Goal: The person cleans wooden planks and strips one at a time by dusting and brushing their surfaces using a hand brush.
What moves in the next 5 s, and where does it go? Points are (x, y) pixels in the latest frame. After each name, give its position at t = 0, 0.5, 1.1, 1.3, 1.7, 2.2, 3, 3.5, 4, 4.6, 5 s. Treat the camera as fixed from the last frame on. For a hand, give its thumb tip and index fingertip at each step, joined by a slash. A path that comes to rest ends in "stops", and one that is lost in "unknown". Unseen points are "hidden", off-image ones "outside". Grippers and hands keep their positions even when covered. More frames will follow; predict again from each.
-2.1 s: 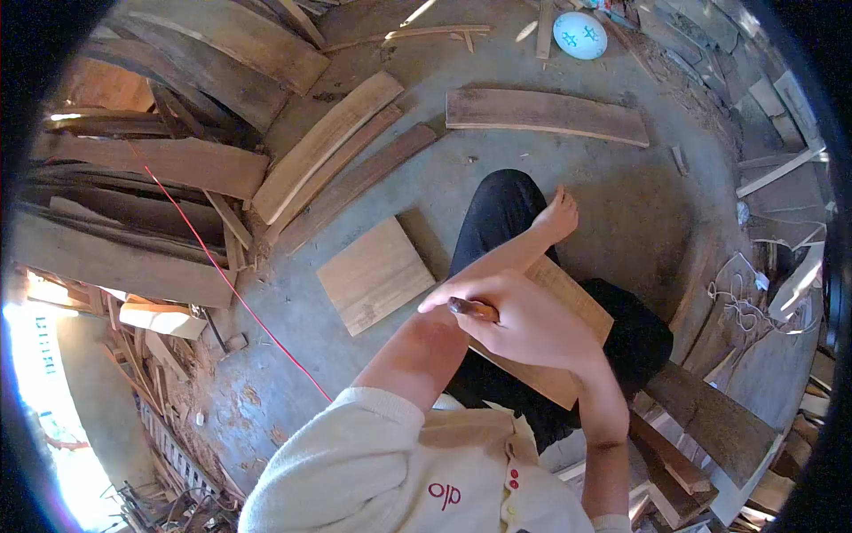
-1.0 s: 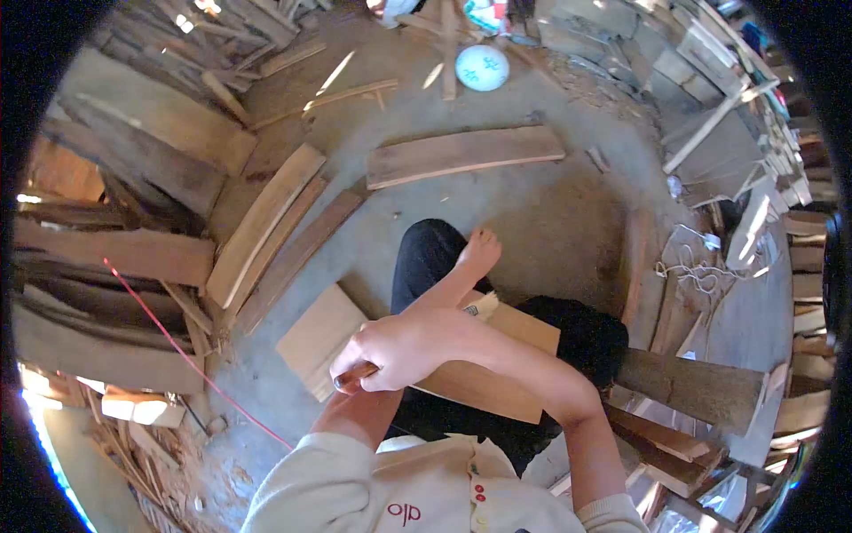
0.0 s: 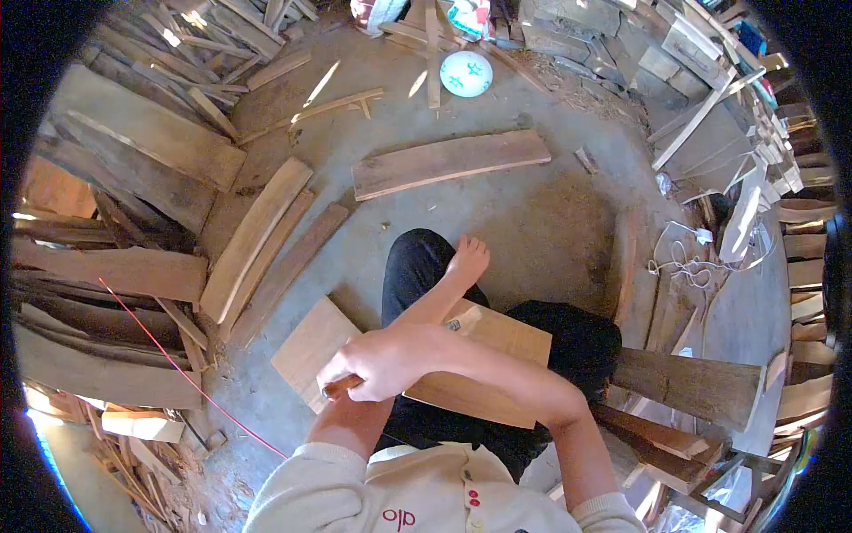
wooden-handled paintbrush: (354, 380) (533, 339) (532, 357) (535, 364) (535, 359) (619, 398) (537, 376) (553, 308) (544, 318) stops
narrow dark brown plank: (286, 270) (286, 270) (289, 264) (292, 268) (320, 258) (500, 359) (468, 356) stops
left hand: (478, 261)/(480, 253) (446, 239)/(445, 227) (302, 282)/(280, 253) (303, 283)/(286, 254) (316, 288)/(304, 249) (492, 381)/(520, 332) (549, 390)/(560, 336) (556, 312)/(566, 300) (547, 327)/(554, 314) stops
right hand: (351, 396)/(337, 397) (503, 331)/(494, 316) (521, 361)/(530, 337) (523, 363)/(531, 341) (525, 361)/(532, 340) (618, 394)/(629, 368) (522, 372)/(538, 332) (332, 394)/(341, 398) (298, 387)/(339, 420) (305, 391)/(341, 419) (317, 400)/(339, 411)

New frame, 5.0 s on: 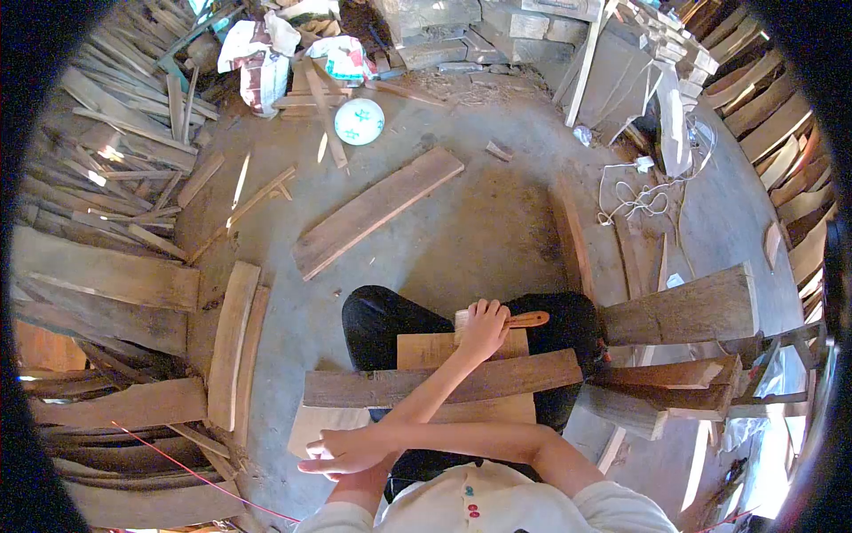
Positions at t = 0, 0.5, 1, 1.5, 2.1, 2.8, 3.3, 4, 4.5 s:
wooden-handled paintbrush: (499, 321) (500, 321) (500, 322) (485, 315) (454, 385) (564, 352) (508, 365) (426, 375) (608, 351)
narrow dark brown plank: (443, 384) (443, 384) (443, 384) (443, 384) (448, 385) (335, 376) (445, 377) stops
left hand: (505, 327)/(505, 313) (506, 328)/(505, 314) (504, 329)/(504, 315) (491, 319)/(491, 307) (439, 407)/(413, 347) (421, 400)/(401, 350) stops
right hand: (305, 468)/(335, 472) (317, 473)/(322, 467) (318, 457)/(346, 463) (438, 421)/(434, 425) (458, 383)/(457, 377) (538, 342)/(538, 339) (510, 361)/(511, 364) (419, 374)/(423, 373) (611, 343)/(614, 347)

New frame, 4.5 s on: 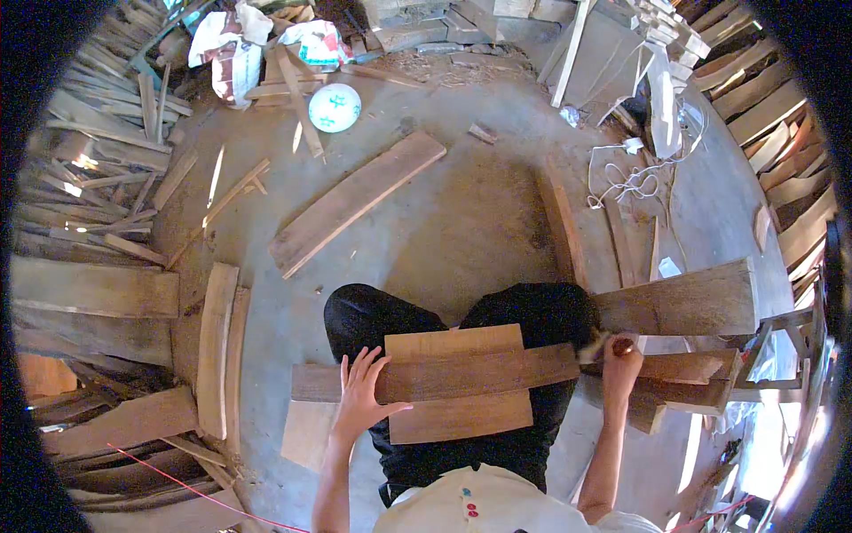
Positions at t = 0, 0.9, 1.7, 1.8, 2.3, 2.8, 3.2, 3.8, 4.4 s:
wooden-handled paintbrush: (606, 346) (565, 379) (495, 362) (545, 354) (484, 368) (450, 374) (450, 373) (273, 367) (402, 365)
left hand: (412, 405)/(387, 359) (410, 404)/(386, 359) (410, 405)/(386, 358) (411, 404)/(387, 358) (442, 410)/(420, 356) (466, 367)/(461, 351) (455, 367)/(454, 366) (272, 352)/(276, 361) (406, 359)/(408, 358)
right hand: (609, 338)/(612, 342) (566, 384)/(571, 382) (499, 355)/(498, 359) (547, 347)/(548, 353) (466, 387)/(470, 372) (497, 370)/(501, 352) (544, 352)/(545, 344) (564, 334)/(566, 333) (563, 333)/(566, 331)

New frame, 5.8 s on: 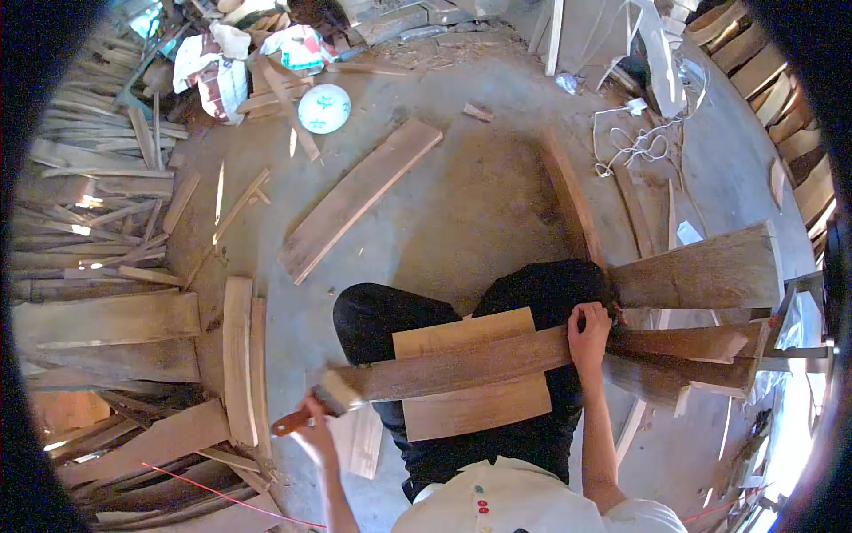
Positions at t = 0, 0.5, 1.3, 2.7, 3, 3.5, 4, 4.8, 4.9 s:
wooden-handled paintbrush: (317, 405) (384, 347) (288, 389) (285, 396) (504, 341) (340, 381) (283, 381) (440, 364) (374, 380)
left hand: (311, 401)/(310, 396) (386, 352)/(379, 337) (283, 381)/(284, 383) (282, 388)/(275, 384) (518, 345)/(516, 328) (335, 372)/(341, 372) (285, 366)/(286, 376) (446, 359)/(447, 351) (374, 373)/(378, 367)

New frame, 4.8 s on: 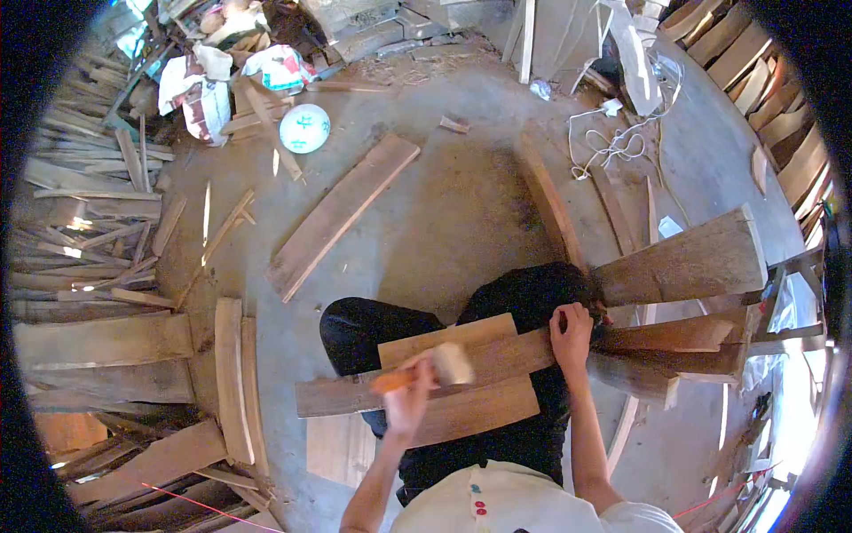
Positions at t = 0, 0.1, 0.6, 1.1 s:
wooden-handled paintbrush: (423, 372) (361, 390) (325, 420) (516, 368)
left hand: (428, 366)/(430, 359) (360, 383)/(364, 378) (331, 408)/(328, 419) (522, 375)/(523, 367)

